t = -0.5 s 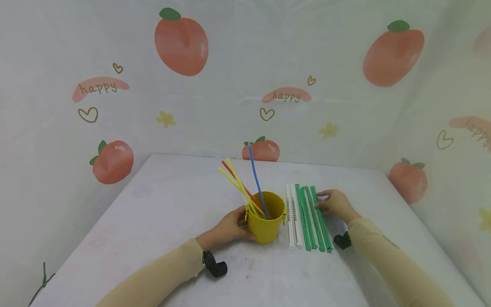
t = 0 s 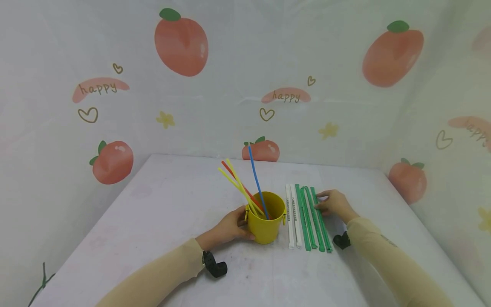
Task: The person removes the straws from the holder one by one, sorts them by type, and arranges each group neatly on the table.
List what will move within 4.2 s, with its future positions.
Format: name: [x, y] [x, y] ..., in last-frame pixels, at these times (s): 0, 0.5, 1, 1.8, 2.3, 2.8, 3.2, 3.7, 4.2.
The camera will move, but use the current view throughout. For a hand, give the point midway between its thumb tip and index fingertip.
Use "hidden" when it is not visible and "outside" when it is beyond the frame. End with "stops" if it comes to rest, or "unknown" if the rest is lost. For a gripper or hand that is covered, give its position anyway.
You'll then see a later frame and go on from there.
right hand: [316, 204] [316, 204] [316, 204] [316, 204] [316, 203] [318, 203] [317, 190] [297, 166] [273, 167]

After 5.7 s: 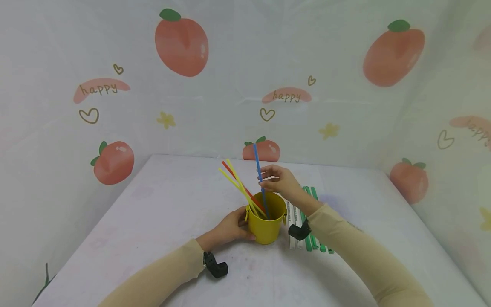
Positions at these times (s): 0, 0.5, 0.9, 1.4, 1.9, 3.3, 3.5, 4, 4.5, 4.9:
blue straw: [261, 181] [271, 173] [288, 158] [317, 146] [329, 158] [330, 213] [328, 215] stops
right hand: [257, 179] [269, 166] [287, 146] [320, 133] [333, 145] [326, 198] [325, 201] stops

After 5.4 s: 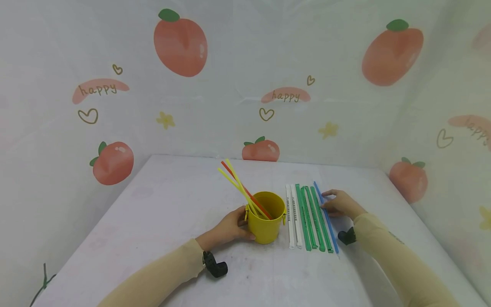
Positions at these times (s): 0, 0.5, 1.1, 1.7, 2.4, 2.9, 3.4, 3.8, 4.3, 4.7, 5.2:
red straw: [245, 189] [245, 189] [245, 189] [245, 189] [245, 189] [245, 189] [244, 190] [245, 191] [250, 185] [259, 176] [270, 168]
right hand: [322, 203] [322, 203] [322, 202] [302, 160] [254, 169] [242, 183] [242, 190] [242, 192] [247, 188] [255, 178] [267, 165]

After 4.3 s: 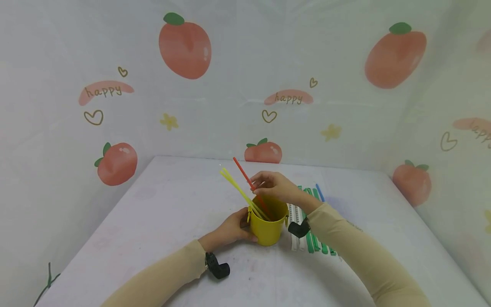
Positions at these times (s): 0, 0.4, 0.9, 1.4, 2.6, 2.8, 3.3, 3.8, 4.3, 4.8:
red straw: [252, 187] [262, 178] [273, 169] [290, 157] [334, 176] [337, 182] [340, 201] [341, 213] [339, 220] [337, 221]
right hand: [250, 189] [258, 180] [269, 167] [288, 149] [336, 165] [339, 171] [338, 185] [337, 199] [334, 204] [331, 207]

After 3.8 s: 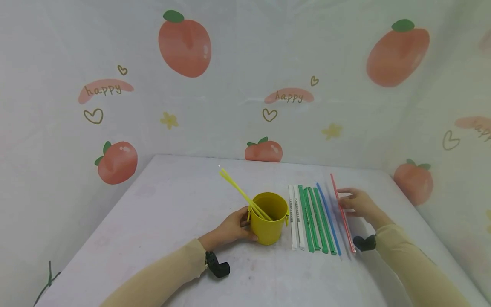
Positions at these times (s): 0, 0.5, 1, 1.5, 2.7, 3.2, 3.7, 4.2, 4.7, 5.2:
red straw: [342, 212] [340, 220] [338, 221] [337, 222] [336, 223] [337, 223] [330, 203] stops
right hand: [338, 198] [334, 204] [332, 206] [331, 206] [330, 206] [330, 206] [330, 193] [290, 166] [254, 180] [243, 193]

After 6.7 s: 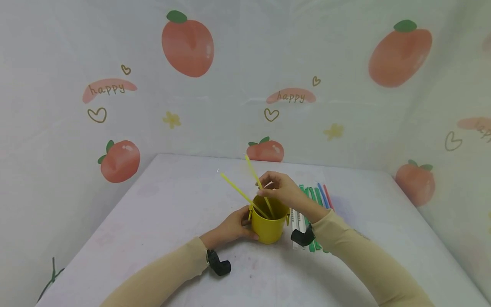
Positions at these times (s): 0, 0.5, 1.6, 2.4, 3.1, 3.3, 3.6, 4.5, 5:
yellow straw: [261, 187] [281, 170] [348, 163] [352, 204] [348, 218] [347, 221] stops
right hand: [256, 191] [277, 168] [349, 153] [348, 189] [344, 205] [342, 207] [339, 209] stops

